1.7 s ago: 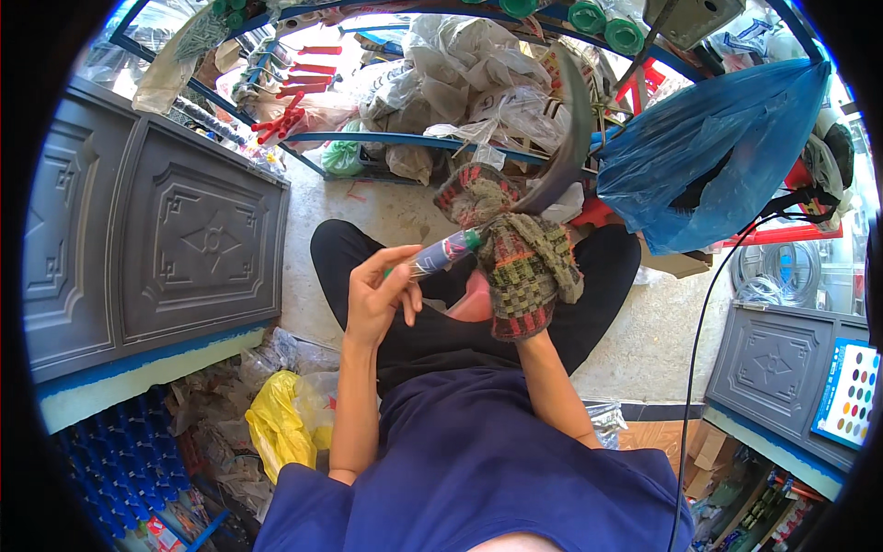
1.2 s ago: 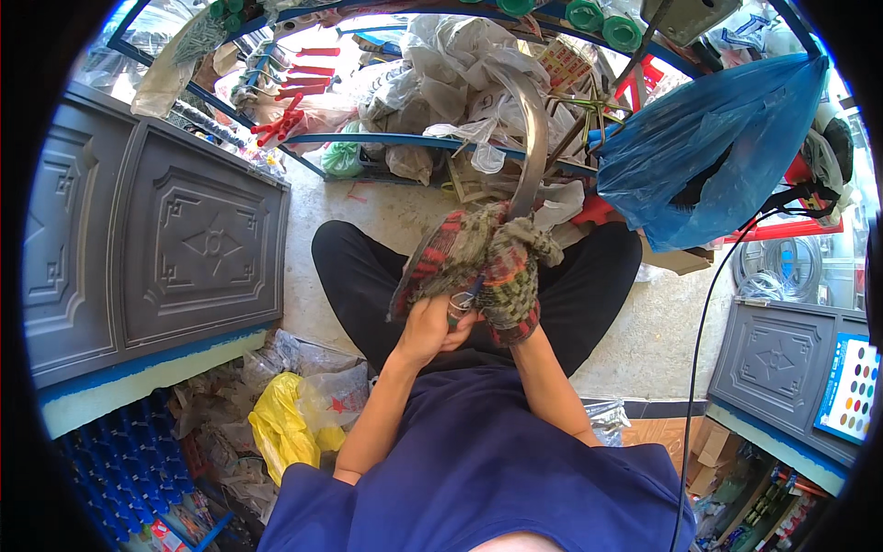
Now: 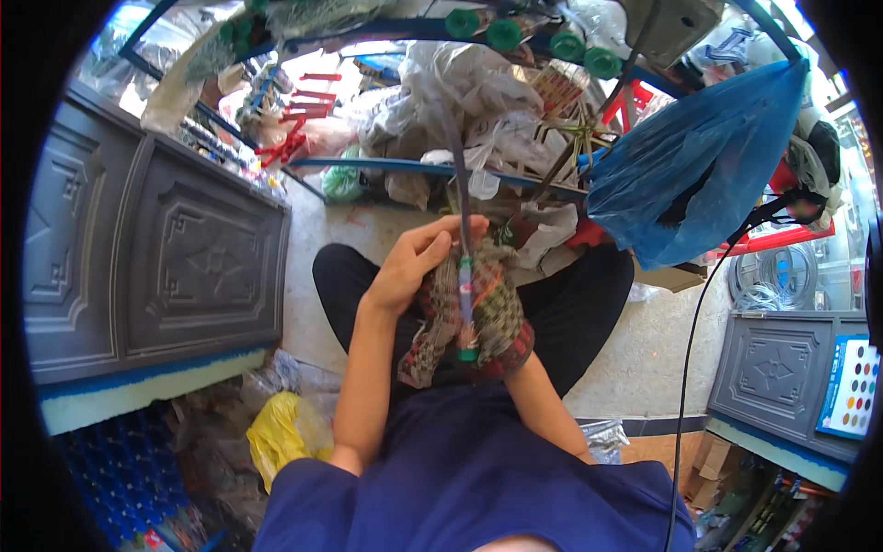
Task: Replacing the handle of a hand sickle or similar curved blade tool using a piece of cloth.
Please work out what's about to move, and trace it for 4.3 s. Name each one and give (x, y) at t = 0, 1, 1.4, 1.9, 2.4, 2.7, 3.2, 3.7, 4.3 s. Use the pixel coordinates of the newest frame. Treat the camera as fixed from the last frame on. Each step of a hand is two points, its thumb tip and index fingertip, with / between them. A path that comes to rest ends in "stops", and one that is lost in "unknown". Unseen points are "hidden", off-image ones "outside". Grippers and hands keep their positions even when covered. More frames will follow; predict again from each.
patterned knitted cloth: (480, 315) (473, 297) (465, 309) (488, 322) (451, 336) (475, 309) (508, 305) (507, 328) (506, 313)
sickle with green-capped handle: (465, 235) (436, 224) (389, 236) (424, 243) (374, 232) (393, 218) (415, 236) (384, 227) (465, 238)
left hand: (452, 230)/(480, 225) (431, 240)/(433, 251) (399, 226)/(432, 242) (451, 245)/(460, 260) (385, 223)/(401, 255) (384, 196)/(405, 225) (408, 209)/(428, 224) (395, 211)/(418, 224) (472, 258)/(492, 245)
right hand: (452, 315)/(457, 273) (454, 310)/(452, 282) (461, 328)/(451, 296) (483, 319)/(469, 300) (456, 334)/(429, 313) (468, 333)/(460, 295) (483, 319)/(496, 280) (474, 328)/(489, 289) (465, 329)/(467, 284)

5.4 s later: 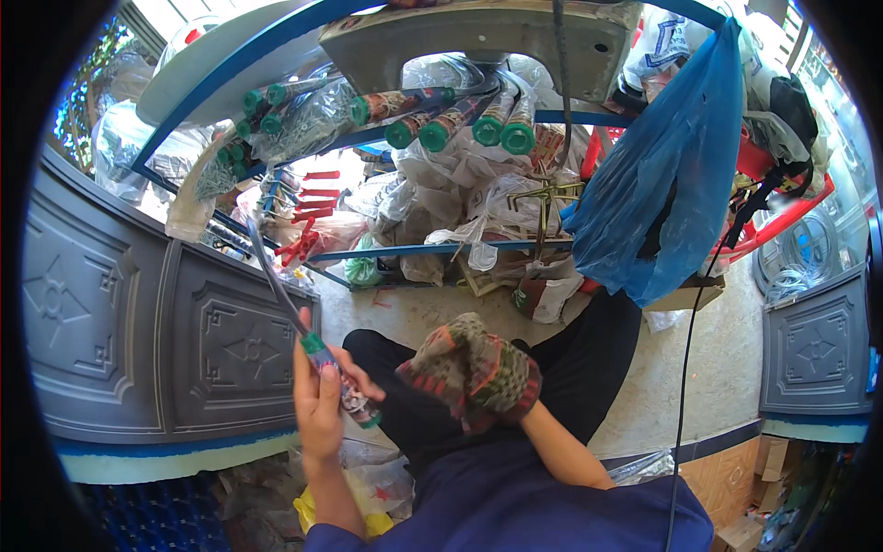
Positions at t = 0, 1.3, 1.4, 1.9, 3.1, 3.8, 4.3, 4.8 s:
patterned knitted cloth: (469, 370) (503, 352) (502, 352) (500, 351) (497, 356) (485, 365) (525, 344) (482, 368)
sickle with green-capped handle: (297, 323) (457, 115) (458, 115) (458, 115) (458, 115) (458, 115) hidden hidden
sickle with green-capped handle: hidden hidden hidden (294, 86) (300, 152) (461, 317) (474, 353) (427, 356)
left hand: (309, 371)/(298, 313) (449, 98)/(430, 78) (435, 94)/(415, 73) (279, 92)/(258, 87) (322, 190)/(330, 205) (445, 384)/(430, 377) (435, 406)/(420, 385) (337, 359)/(375, 375)
right hand: (461, 366)/(447, 338) (485, 360)/(476, 333) (485, 358)/(475, 333) (485, 370)/(475, 340) (481, 381)/(477, 335) (460, 375)/(460, 341) (517, 348)/(514, 323) (466, 365)/(463, 339)

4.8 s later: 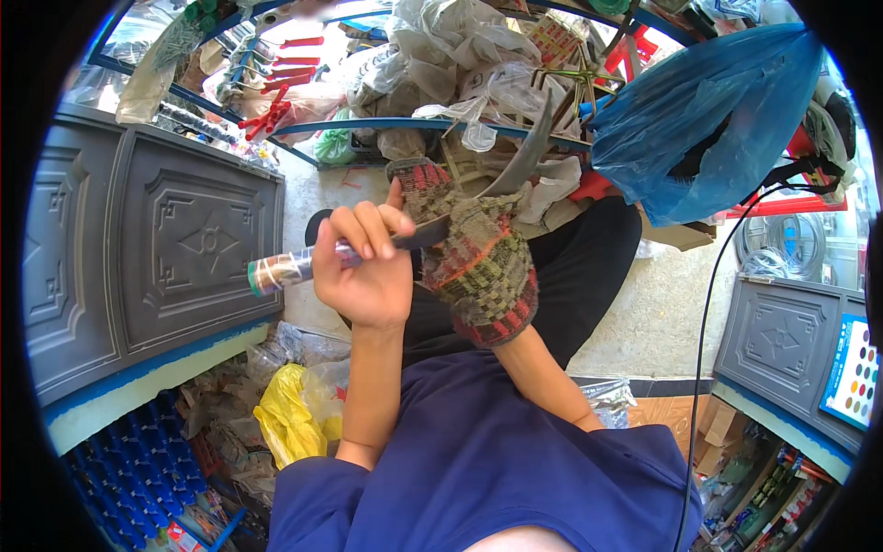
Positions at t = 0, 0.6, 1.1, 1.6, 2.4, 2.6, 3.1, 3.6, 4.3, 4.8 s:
patterned knitted cloth: (476, 259) (551, 231) (552, 236) (552, 241) (554, 240) (561, 233) (540, 247) (536, 247) (531, 247) (515, 262)
sickle with green-capped handle: (421, 236) (418, 269) (393, 275) (392, 276) (393, 274) (389, 273) (389, 276) (396, 253) (404, 260) (422, 253)
left hand: (309, 233)/(359, 255) (310, 247)/(331, 293) (289, 240)/(304, 287) (289, 234)/(302, 285) (276, 230)/(292, 278) (271, 234)/(289, 280) (277, 253)/(293, 295) (282, 235)/(304, 277) (286, 237)/(311, 276) (299, 220)/(327, 265)
right hand: (459, 253)/(457, 222) (533, 226)/(543, 194) unknown

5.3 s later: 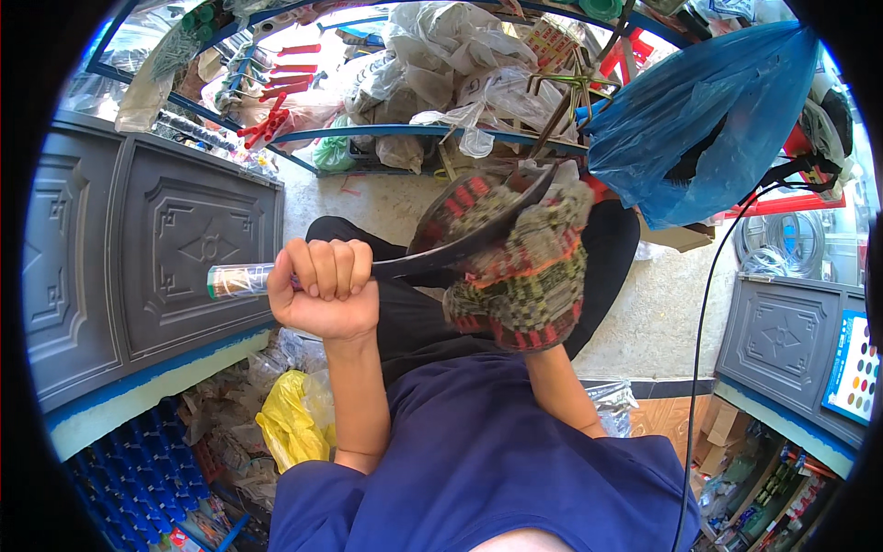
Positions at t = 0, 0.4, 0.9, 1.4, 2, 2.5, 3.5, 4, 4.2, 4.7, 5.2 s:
patterned knitted cloth: (521, 265) (501, 272) (581, 232) (560, 231) (500, 257) (501, 241) (455, 264) (463, 279) (465, 275) (489, 285) (469, 276)
sickle with green-capped handle: (400, 266) (413, 269) (477, 250) (498, 252) (508, 198) (495, 170) (387, 165) (379, 161) (410, 166) (373, 182) (339, 177)
left hand: (274, 249)/(305, 290) (288, 245)/(318, 286) (366, 263)/(377, 244) (441, 295)/(431, 285) (470, 265)/(456, 272) (418, 239)/(424, 226) (391, 188)/(399, 184) (380, 177)/(401, 173) (404, 186)/(422, 183) (377, 194)/(435, 171) (351, 190)/(392, 204)
right hand: (483, 265)/(501, 224) (456, 284)/(474, 242) (550, 246)/(566, 209) (546, 237)/(556, 204) (456, 275)/(471, 229) (470, 263)/(454, 229) (456, 272)/(442, 235) (481, 268)/(450, 249) (479, 264)/(451, 240) (475, 280)/(462, 251) (462, 277)/(435, 254)

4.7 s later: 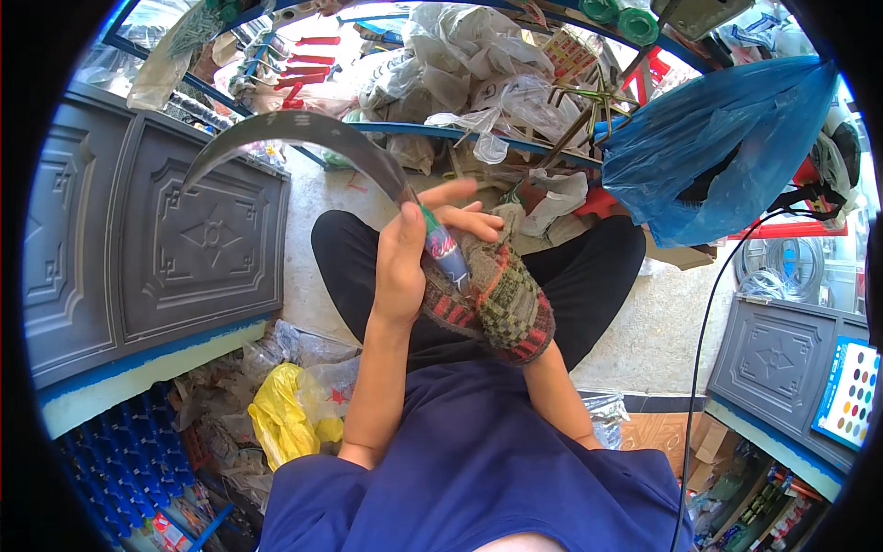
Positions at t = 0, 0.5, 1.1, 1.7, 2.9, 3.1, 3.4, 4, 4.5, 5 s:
patterned knitted cloth: (499, 293) (482, 282) (478, 272) (478, 271) (470, 274) (472, 272) (474, 272) (452, 225) (505, 257) (560, 207)
sickle with green-capped handle: (392, 179) (359, 171) (290, 194) outside outside stops
sickle with green-capped handle: hidden hidden hidden hidden outside outside (250, 30) (424, 215) (469, 238) (481, 297)
left hand: (403, 194)/(461, 175) (376, 187)/(415, 205) (319, 222)/(347, 173) outside outside outside (254, 54)/(232, 50) (367, 296)/(394, 298) (436, 282)/(439, 301) (416, 337)/(409, 349)
right hand: (486, 286)/(474, 256) (475, 282)/(450, 258) (465, 264)/(447, 231) (519, 264)/(467, 256) (452, 291)/(440, 258) (456, 294)/(440, 250) (455, 288)/(441, 245) (432, 242)/(425, 210) (486, 267)/(482, 231) (586, 210)/(568, 174)

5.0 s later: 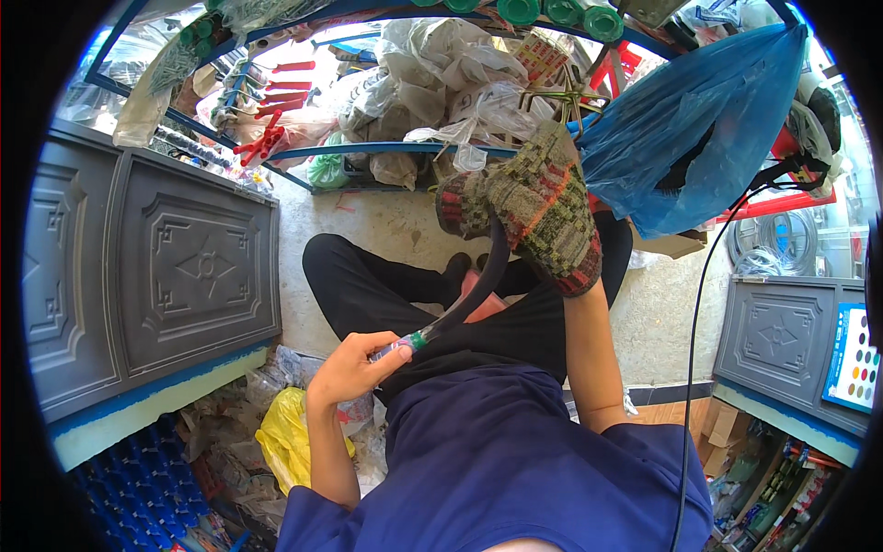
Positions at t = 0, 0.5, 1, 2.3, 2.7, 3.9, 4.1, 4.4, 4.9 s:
patterned knitted cloth: (535, 210) (537, 214) (537, 221) (479, 238) (476, 235) (453, 268) (457, 286) (454, 286) (465, 286)
sickle with green-capped handle: (466, 306) (450, 296) (439, 228) (428, 236) (430, 223) (355, 193) (349, 209) (373, 204) (331, 221)
left hand: (408, 352)/(402, 364) (388, 335)/(378, 341) (447, 300)/(424, 288) (460, 287)/(436, 288) (430, 282)/(441, 295) (365, 210)/(379, 211) (363, 215)/(382, 217) (379, 220)/(398, 216) (351, 236)/(387, 230)
right hand: (561, 209)/(539, 176) (575, 216)/(545, 185) (576, 232)/(553, 198) (473, 259)/(464, 232) (458, 256)/(454, 226) (457, 296)/(446, 259) (456, 296)/(446, 265) (466, 293)/(447, 266) (464, 302)/(452, 269)

